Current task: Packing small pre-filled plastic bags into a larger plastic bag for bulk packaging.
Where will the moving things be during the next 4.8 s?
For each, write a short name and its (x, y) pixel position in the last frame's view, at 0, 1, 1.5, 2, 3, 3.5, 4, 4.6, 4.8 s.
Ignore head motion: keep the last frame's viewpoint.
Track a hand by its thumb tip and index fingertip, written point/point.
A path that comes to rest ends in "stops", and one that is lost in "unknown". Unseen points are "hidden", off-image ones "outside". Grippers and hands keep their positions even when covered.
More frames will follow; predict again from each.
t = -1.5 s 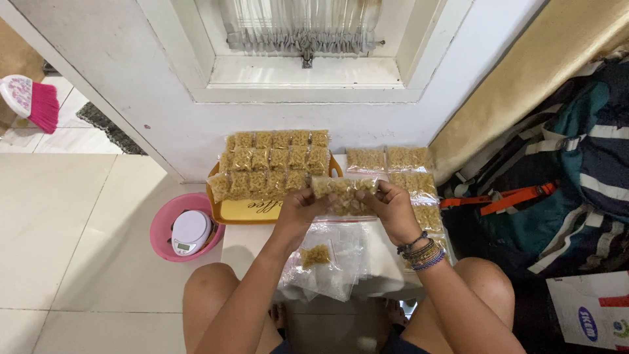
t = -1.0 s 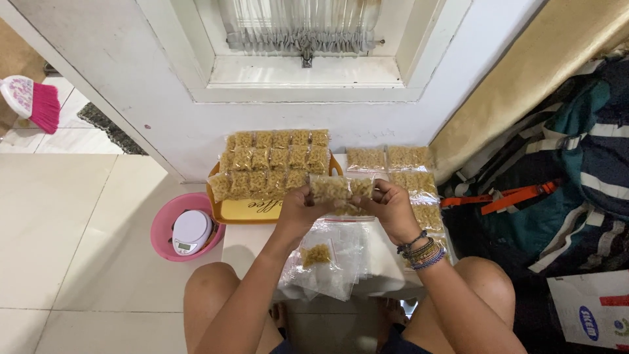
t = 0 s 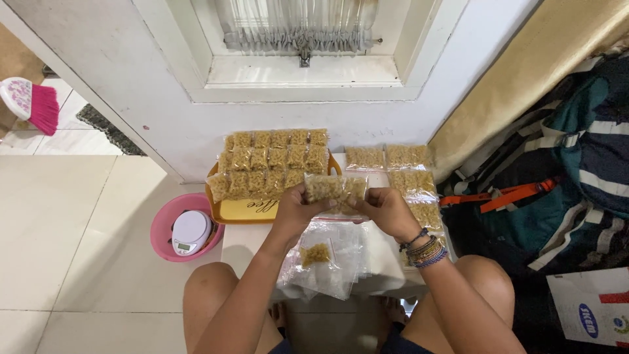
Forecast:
large clear zip bag filled with pasta packets: (336, 195) (338, 199) (340, 200) (361, 180) (369, 181) stops
left hand: (337, 207)/(327, 193) (339, 205)/(330, 199) (329, 199)/(324, 199) (325, 189)/(318, 174) (302, 177)/(300, 169) stops
right hand: (354, 203)/(368, 212) (355, 205)/(364, 203) (354, 200)/(358, 192) (376, 179)/(387, 180) (375, 183)/(378, 176) (376, 186)/(384, 174) (385, 182)/(390, 167) (362, 205)/(350, 193) (363, 201)/(351, 193)

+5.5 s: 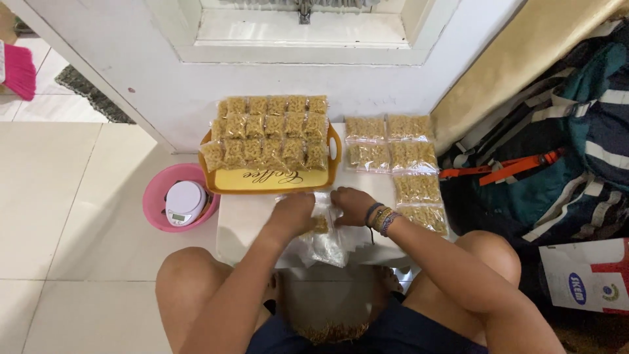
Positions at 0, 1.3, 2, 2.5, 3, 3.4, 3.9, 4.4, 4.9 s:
large clear zip bag: (322, 214) (318, 164) (328, 155) (329, 149) (327, 148) (304, 147) (276, 134) (278, 132) (295, 138)
small packet of yellow pasta: (316, 155) (316, 155) hidden hidden hidden hidden hidden (323, 145) (359, 127)
left hand: (314, 222)/(309, 207) (319, 173)/(295, 139) (313, 157)/(313, 154) (343, 172)/(347, 164) (310, 146)/(283, 133) (297, 146)/(294, 141) (272, 140)/(263, 132) (274, 137)/(264, 129) (291, 149)/(287, 141)
right hand: (337, 224)/(336, 204) (351, 161)/(347, 164) (339, 165)/(351, 146) (351, 153)/(349, 155) (354, 154)/(353, 152) (351, 139)/(343, 142) (314, 164)/(311, 143) (325, 147)/(332, 137) (355, 134)/(362, 130)

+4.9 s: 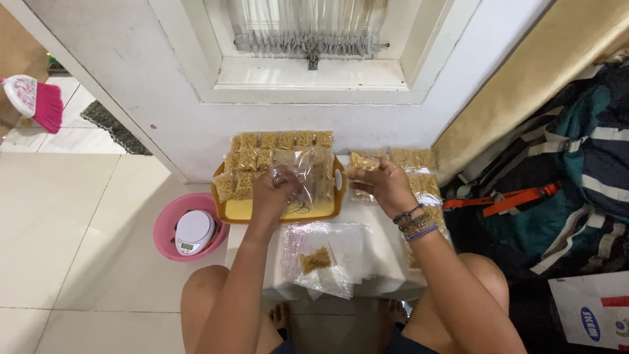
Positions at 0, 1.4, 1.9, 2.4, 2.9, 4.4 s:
large clear zip bag: (305, 173) (317, 172) (318, 170) (316, 174) stops
small packet of yellow pasta: (364, 164) (342, 185) (340, 184) (349, 183) (350, 178) (366, 188)
left hand: (300, 184)/(297, 177) (333, 190)/(326, 179) (327, 188)/(327, 177) (326, 191)/(320, 180) (319, 191)/(318, 176) (321, 188)/(318, 174)
right hand: (360, 171)/(367, 166) (337, 197)/(343, 189) (336, 194)/(340, 187) (347, 180)/(347, 182) (349, 195)/(353, 183) (363, 182)/(365, 173)

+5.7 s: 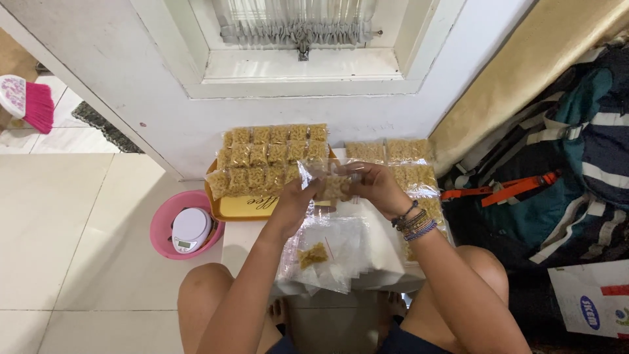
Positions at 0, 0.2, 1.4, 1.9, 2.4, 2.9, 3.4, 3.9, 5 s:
large clear zip bag: (322, 181) (327, 178) (329, 177) (330, 177) (326, 175) (296, 152) (288, 151) (288, 152) (301, 164)
small packet of yellow pasta: (336, 187) (335, 183) (332, 193) (334, 193) (328, 194) (296, 165) (298, 163) (298, 164) (303, 176)
small packet of yellow pasta: hidden hidden hidden hidden hidden (320, 184) (314, 184) (318, 186) (360, 166)
left hand: (324, 177)/(320, 189) (316, 171)/(322, 182) (321, 177)/(331, 182) (327, 190)/(329, 185) (326, 191)/(326, 181) (294, 170)/(285, 154) (285, 169)/(279, 159) (287, 167)/(282, 159) (302, 176)/(300, 167)
right hand: (347, 188)/(342, 169) (352, 181)/(346, 169) (345, 189)/(346, 179) (348, 188)/(347, 177) (347, 184)/(347, 175) (337, 184)/(330, 177) (321, 192)/(321, 181) (320, 197)/(322, 181) (359, 166)/(365, 158)

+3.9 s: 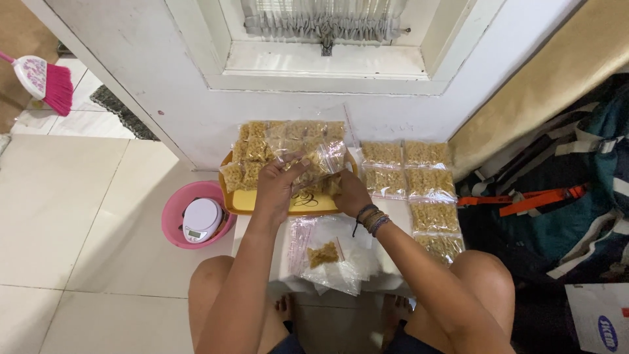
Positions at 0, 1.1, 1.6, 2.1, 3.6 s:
large clear zip bag: (308, 149) (320, 162) (323, 162) stops
small packet of yellow pasta: (316, 162) (321, 174) (323, 175) stops
small packet of yellow pasta: (332, 185) (379, 168) (380, 171) (384, 166) (388, 169)
left hand: (305, 165)/(300, 156) (320, 175)/(318, 165) (320, 176)/(318, 166) (319, 175)/(318, 165) (326, 176)/(328, 161)
right hand: (333, 196)/(337, 181) (378, 168)/(385, 160) (378, 164)/(384, 151) (375, 167)/(395, 171) (388, 169)/(393, 168)

